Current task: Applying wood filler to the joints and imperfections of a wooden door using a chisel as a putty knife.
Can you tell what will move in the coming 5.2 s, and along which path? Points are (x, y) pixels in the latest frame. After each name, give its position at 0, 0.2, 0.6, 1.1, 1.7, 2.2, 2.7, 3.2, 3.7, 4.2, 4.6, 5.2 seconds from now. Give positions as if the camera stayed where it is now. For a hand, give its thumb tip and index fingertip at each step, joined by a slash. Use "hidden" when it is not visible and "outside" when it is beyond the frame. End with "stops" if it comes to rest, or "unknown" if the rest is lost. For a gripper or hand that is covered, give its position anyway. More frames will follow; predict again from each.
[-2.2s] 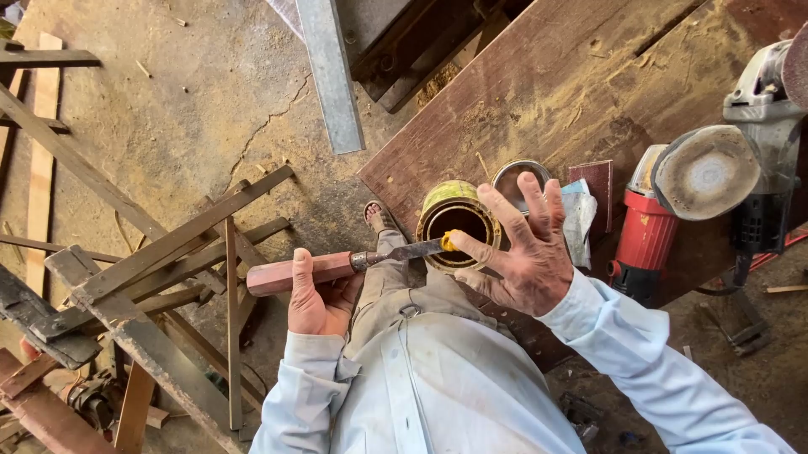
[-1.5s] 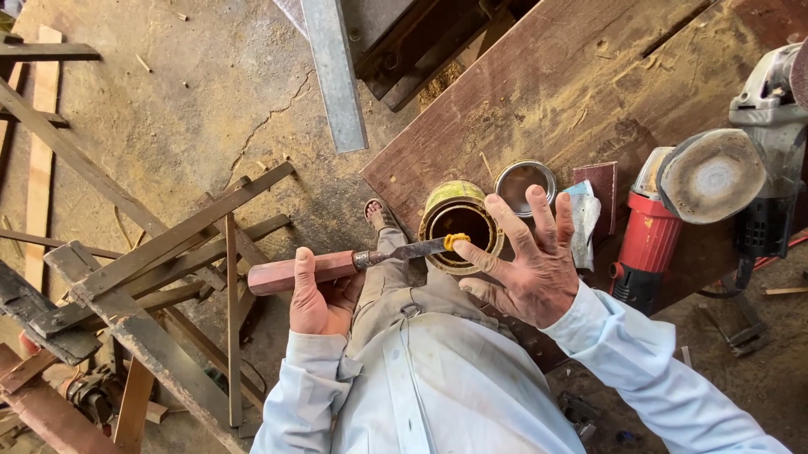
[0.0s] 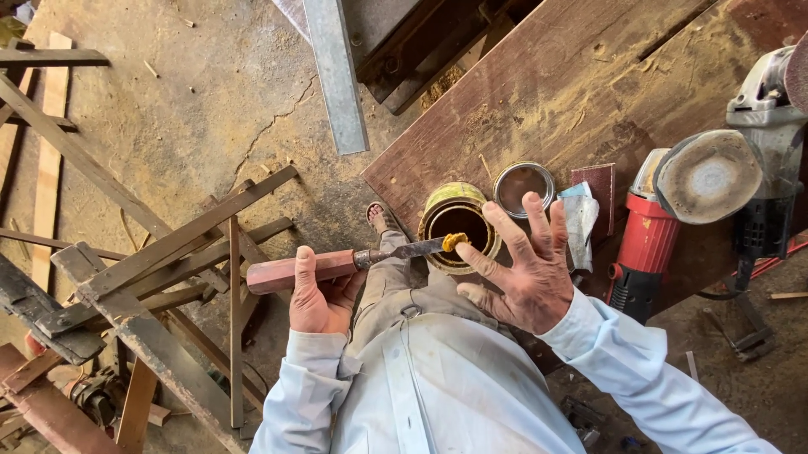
wooden-handled chisel: (353, 261) (354, 261) (354, 260) (354, 261) (356, 259) (355, 259) (358, 258) (357, 258) (359, 258) (380, 259) (375, 260) (369, 263)
left hand: (302, 251)/(319, 256) (302, 252)/(320, 257) (302, 251)/(321, 258) (302, 250)/(321, 258) (304, 251)/(321, 257) (304, 250)/(320, 256) (306, 250)/(324, 256) (305, 251)/(323, 256) (303, 251)/(329, 258) (322, 251)/(350, 258) (314, 251)/(345, 256) (292, 286)/(321, 278)
right hand: (455, 285)/(454, 247) (462, 280)/(467, 233) (455, 281)/(457, 236) (467, 275)/(461, 244) (461, 280)/(459, 239) (469, 289)/(468, 252) (466, 284)/(456, 255) (466, 276)/(460, 244) (494, 274)/(480, 239) (509, 286)/(488, 251) (492, 277)/(470, 253) (497, 247)/(469, 164)

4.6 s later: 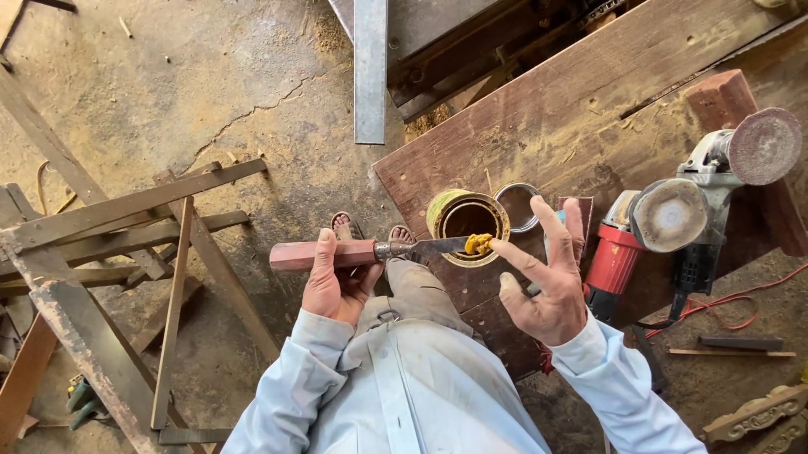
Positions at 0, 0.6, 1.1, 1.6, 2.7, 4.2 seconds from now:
wooden-handled chisel: (377, 251) (384, 247) (105, 402) outside outside outside
left hand: (321, 232)/(346, 244) (296, 261)/(326, 257) (109, 453)/(132, 397) outside outside outside
right hand: (505, 272)/(493, 245) (516, 244)/(506, 166) (91, 417)/(70, 378) outside outside outside

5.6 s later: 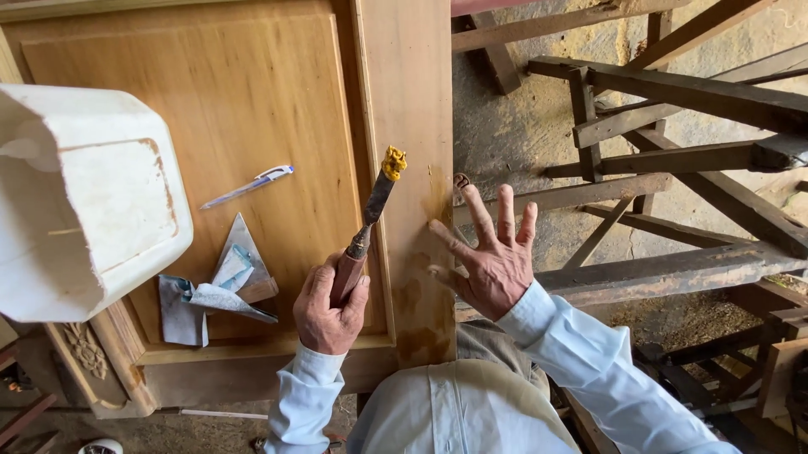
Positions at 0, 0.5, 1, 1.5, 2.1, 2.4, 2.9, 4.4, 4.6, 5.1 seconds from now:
right hand: (429, 275)/(428, 225) (433, 255)/(436, 207) (425, 205)/(432, 141) (422, 212)/(434, 146) (405, 199)/(411, 136) (406, 211)/(419, 176) (411, 213)/(414, 165) (405, 181)/(410, 145) (407, 185)/(416, 157) (411, 184)/(424, 155)

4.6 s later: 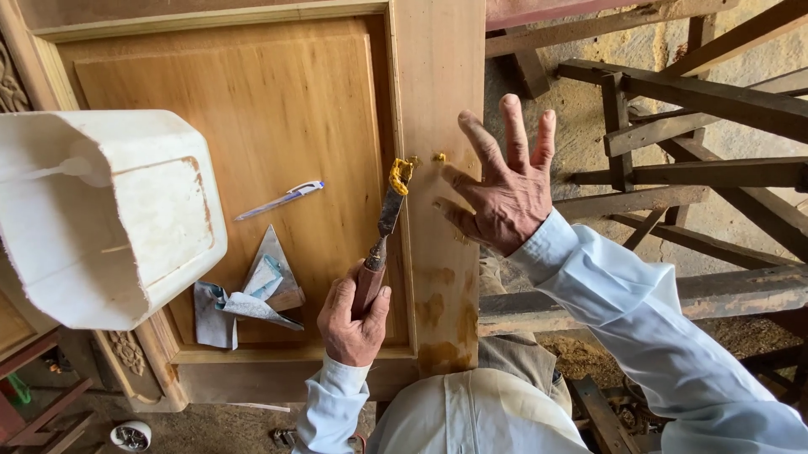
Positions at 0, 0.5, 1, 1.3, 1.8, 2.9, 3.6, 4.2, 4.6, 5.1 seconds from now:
right hand: (434, 201)/(443, 172) (437, 199)/(452, 171) (454, 185)/(469, 103) (460, 186)/(469, 108) (444, 172)/(459, 101) (439, 141)/(444, 82) (407, 140)/(415, 67) (406, 185)/(409, 132) (419, 223)/(420, 162) (433, 211)/(443, 175)

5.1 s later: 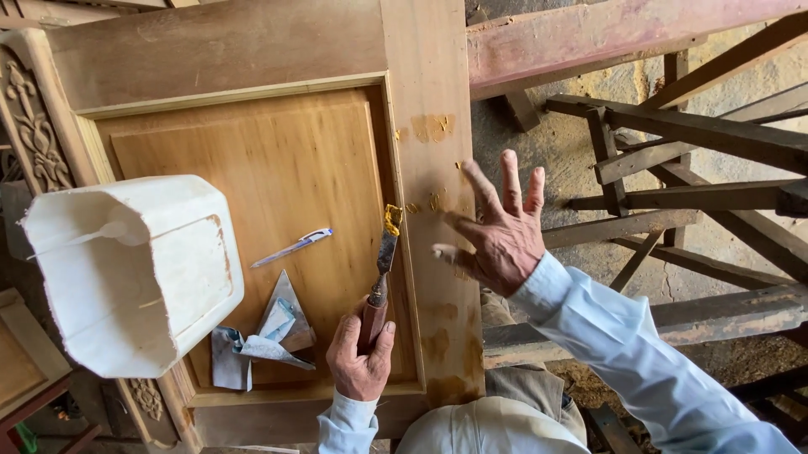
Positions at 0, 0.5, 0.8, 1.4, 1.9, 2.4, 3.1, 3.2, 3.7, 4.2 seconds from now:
right hand: (434, 255)/(443, 219) (442, 181)/(453, 108) (402, 143)/(416, 72) (409, 149)/(418, 64) (393, 145)/(401, 64) (390, 179)/(398, 83) (444, 195)/(398, 180) (447, 220)/(398, 211) (488, 137)/(449, 106) (484, 107)/(427, 54)

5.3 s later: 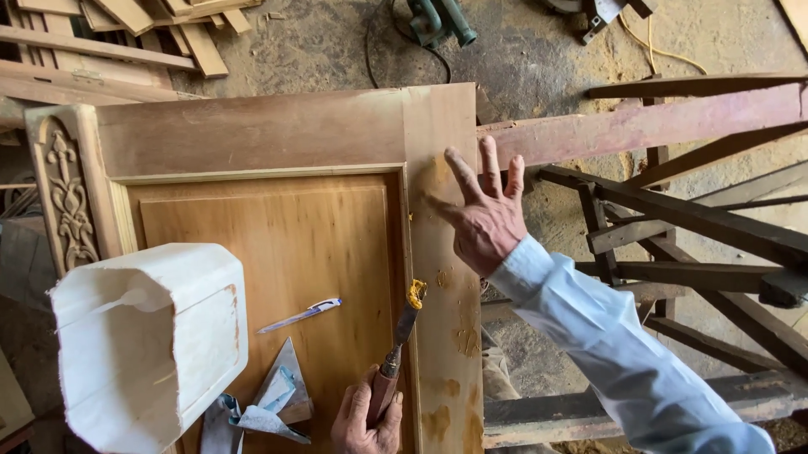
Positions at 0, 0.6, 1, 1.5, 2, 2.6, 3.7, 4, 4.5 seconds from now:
wooden-handled chisel: (395, 353) (395, 354) (394, 356) (391, 358) (392, 357) (394, 352) outside outside outside
left hand: (399, 392)/(371, 369) (399, 395)/(370, 372) (398, 397)/(371, 371) (397, 396)/(372, 374) (397, 396)/(371, 372) (397, 397)/(371, 379) outside outside outside
right hand: (485, 219)/(418, 194) (466, 229)/(407, 203) (454, 253)/(408, 221) (518, 188)/(477, 156) (510, 197)/(464, 157) (494, 283)/(449, 294) (457, 444)/(435, 423) outside outside

